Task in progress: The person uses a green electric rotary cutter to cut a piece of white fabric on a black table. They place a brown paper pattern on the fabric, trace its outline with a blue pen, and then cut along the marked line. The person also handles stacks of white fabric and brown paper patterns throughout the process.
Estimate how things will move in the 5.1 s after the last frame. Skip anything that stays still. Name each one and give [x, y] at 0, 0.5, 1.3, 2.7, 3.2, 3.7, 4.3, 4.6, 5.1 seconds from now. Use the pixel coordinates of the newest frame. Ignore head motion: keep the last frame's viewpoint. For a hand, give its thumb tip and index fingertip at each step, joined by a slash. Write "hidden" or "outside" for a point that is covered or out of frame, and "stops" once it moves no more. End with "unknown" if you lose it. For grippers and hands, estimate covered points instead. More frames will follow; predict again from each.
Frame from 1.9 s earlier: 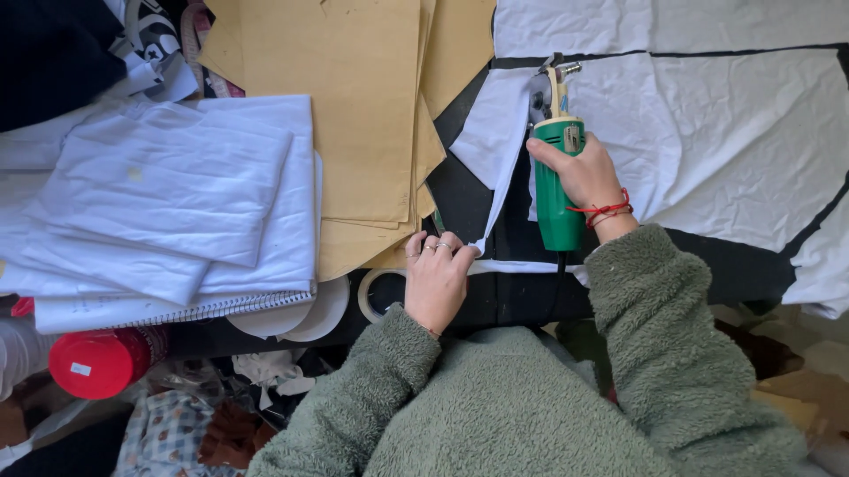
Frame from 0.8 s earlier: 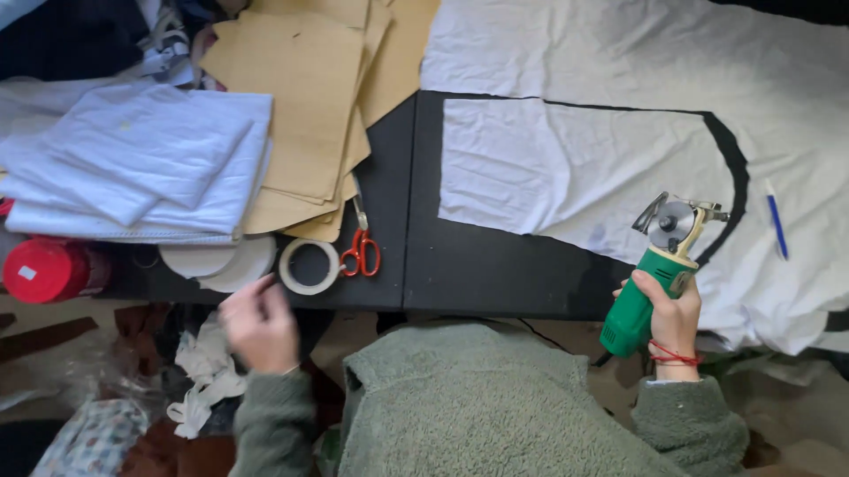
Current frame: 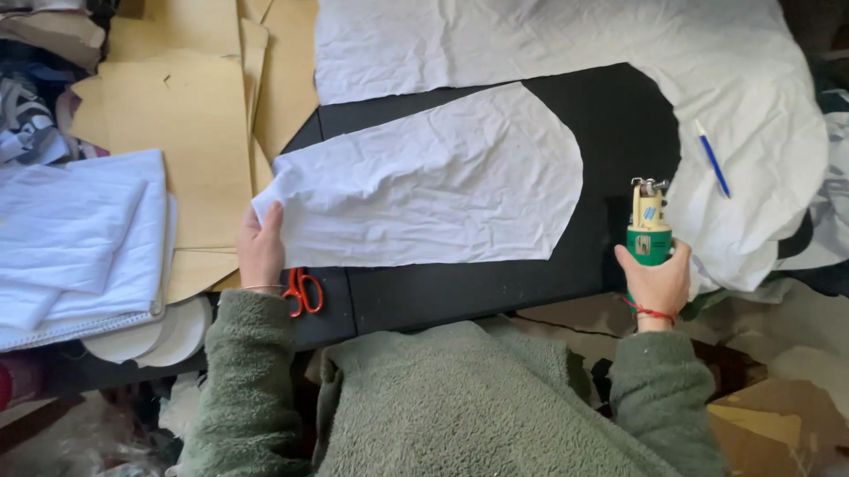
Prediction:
green electric rotary cutter: [649, 238] [617, 213] [521, 203] stops
white fabric sleeve piece: [431, 186] [449, 184] [449, 184] [437, 178] [447, 160] [461, 159] [458, 151] [443, 155] [456, 154]
bunch of folded white fabric pieces: [60, 236] [60, 236] [60, 236] outside [209, 206] [255, 171] stops
folded white fabric panel: [139, 265] [139, 265] [139, 265] [139, 265] [139, 265] outside [205, 244] [240, 235] [254, 228]
left hand: [283, 203]/[285, 189] [498, 286]/[476, 217] [340, 295]/[343, 277] [25, 282]/[5, 248] [208, 265]/[160, 234] [9, 290]/[2, 292] [225, 301]/[220, 297] [188, 267]/[146, 274] [184, 259]/[153, 261]
right hand: [617, 251]/[661, 245] [592, 205]/[623, 196] [443, 175]/[451, 178] [429, 155]/[433, 148] [443, 141]/[448, 136] [451, 127]/[449, 113] [442, 124]/[441, 108] [424, 126]/[422, 112] [442, 122]/[442, 106]

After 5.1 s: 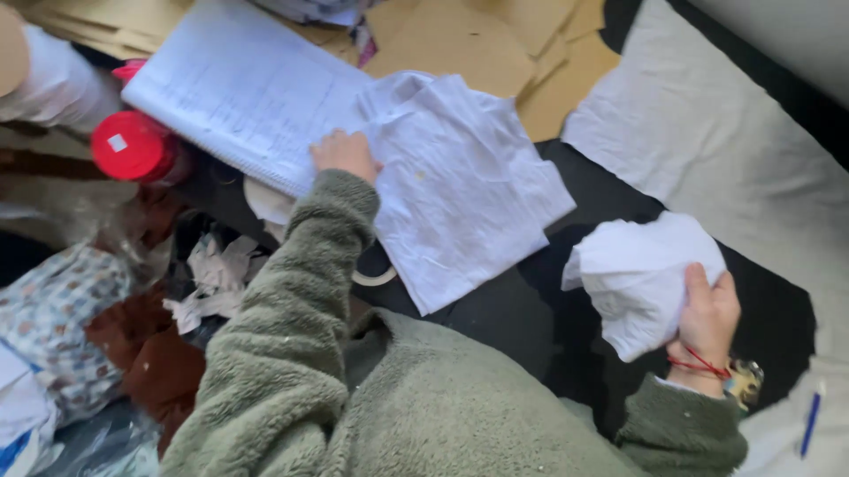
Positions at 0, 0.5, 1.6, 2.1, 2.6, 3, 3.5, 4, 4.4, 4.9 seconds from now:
large white fabric sheet: [743, 166] [743, 166] [743, 166] [743, 166] [743, 166] [743, 166] [743, 166] outside outside [817, 314]
bunch of folded white fabric pieces: [547, 186] [547, 186] [547, 186] [547, 186] [547, 186] [532, 193] [311, 105] [265, 100] stops
folded white fabric panel: [451, 192] [444, 189] [430, 173] outside hidden hidden hidden hidden hidden hidden
blue pen: [811, 419] [811, 419] [811, 419] [811, 419] [811, 419] [811, 419] [811, 419] [794, 443] [825, 402] [837, 443]
left hand: [382, 165]/[360, 146] [432, 199]/[414, 182] [485, 278]/[469, 212] outside outside [498, 164]/[494, 135] [349, 104]/[351, 43] [616, 146]/[595, 119] [635, 135]/[621, 132] [567, 237]/[556, 235]
right hand: [695, 268]/[698, 253] [708, 257]/[708, 241] [510, 230]/[516, 218] [587, 279]/[581, 252] [630, 328]/[625, 314] [600, 308]/[595, 293] [735, 384]/[744, 378] [774, 457]/[774, 457] [785, 415]/[798, 416] [810, 463]/[815, 459]

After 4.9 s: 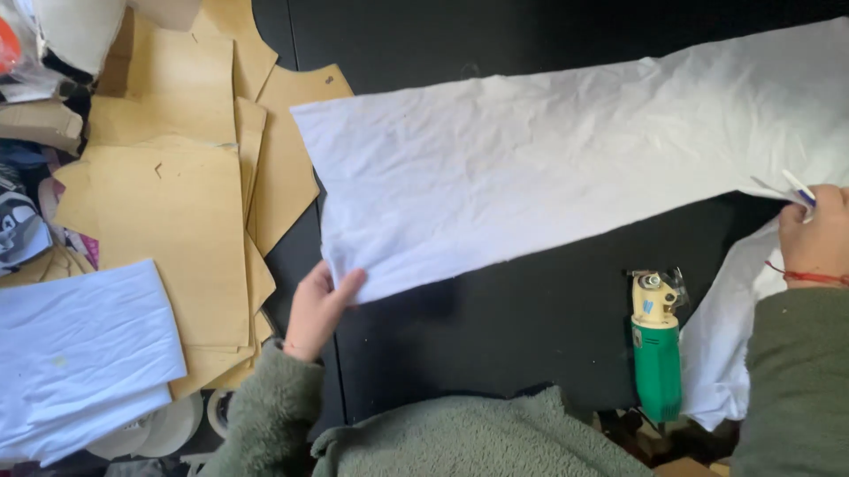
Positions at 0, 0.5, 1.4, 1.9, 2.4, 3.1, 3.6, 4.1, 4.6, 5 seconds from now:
large white fabric sheet: [624, 146] [464, 230] stops
blue pen: [804, 195] [662, 251] [275, 230] [254, 239] [169, 276] [172, 304] [253, 257] [277, 213] [254, 246] [254, 254]
stack of brown paper patterns: [166, 225] [166, 225] [118, 246] [175, 230] [154, 204] [141, 199] [168, 211] [133, 200] [128, 202] [118, 191]
brown paper sleeve pattern: hidden hidden hidden hidden hidden hidden [277, 269] [297, 269] [298, 276] [280, 284]
left hand: [359, 271]/[360, 268] [358, 358]/[349, 354] [111, 316]/[70, 293] [113, 311]/[78, 285] [167, 294]/[106, 266] [156, 293]/[114, 279] [110, 298]/[96, 255] [99, 285]/[44, 239] [119, 280]/[68, 263] [121, 280]/[94, 243]
right hand: [807, 221]/[808, 214] [641, 232]/[629, 232] [275, 221]/[270, 211] [252, 228]/[249, 201] [196, 263]/[162, 230] [199, 283]/[159, 266] [260, 246]/[239, 227] [280, 215]/[265, 203] [260, 242]/[246, 209] [264, 242]/[249, 214]

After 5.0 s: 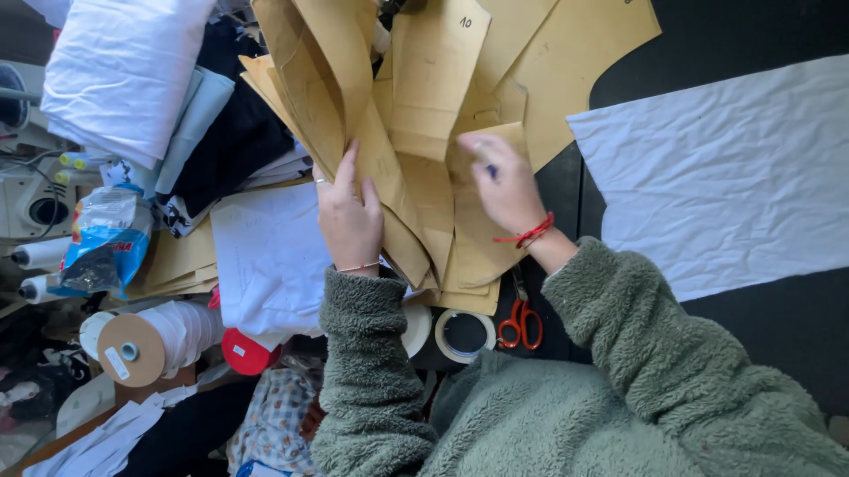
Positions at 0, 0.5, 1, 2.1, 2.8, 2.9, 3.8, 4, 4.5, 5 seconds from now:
blue pen: [491, 170] [652, 161] [761, 203] [795, 194] outside outside outside outside outside [652, 254]
stack of brown paper patterns: [352, 113] [414, 104] [438, 173] stops
brown paper sleeve pattern: [484, 212] [553, 229] [650, 245] [631, 248] [806, 215] [786, 203] [749, 204] [765, 206] [750, 202] [762, 177]
left hand: [369, 180]/[359, 142] [502, 235]/[478, 170] [620, 325]/[602, 259] [559, 317]/[550, 307] [634, 247]/[617, 237] [635, 217]/[611, 204] [597, 211]/[585, 204] [637, 225]/[651, 208] [721, 300]/[714, 263] [718, 304]/[702, 275]
right hand: [477, 169]/[469, 139] [592, 172]/[613, 132] [692, 200]/[686, 173] [750, 211]/[783, 190] outside outside outside outside outside [648, 274]/[643, 273]

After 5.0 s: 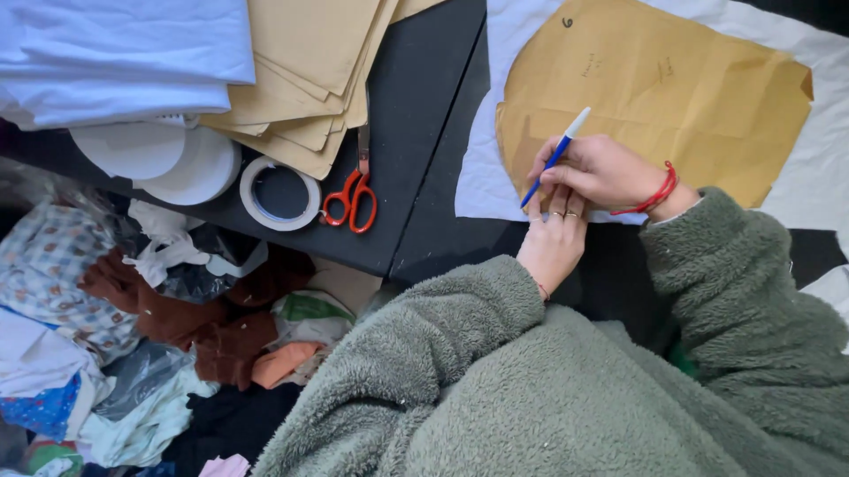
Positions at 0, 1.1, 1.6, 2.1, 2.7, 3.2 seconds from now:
blue pen: [556, 156] [582, 54] outside [755, 1] outside outside
left hand: [576, 230]/[575, 201] [555, 168]/[561, 133] [550, 177]/[569, 86] [641, 108]/[681, 9] [812, 153]/[846, 125] [809, 159]/outside
right hand: [544, 176]/[538, 176] [563, 68]/[560, 65] outside outside outside outside

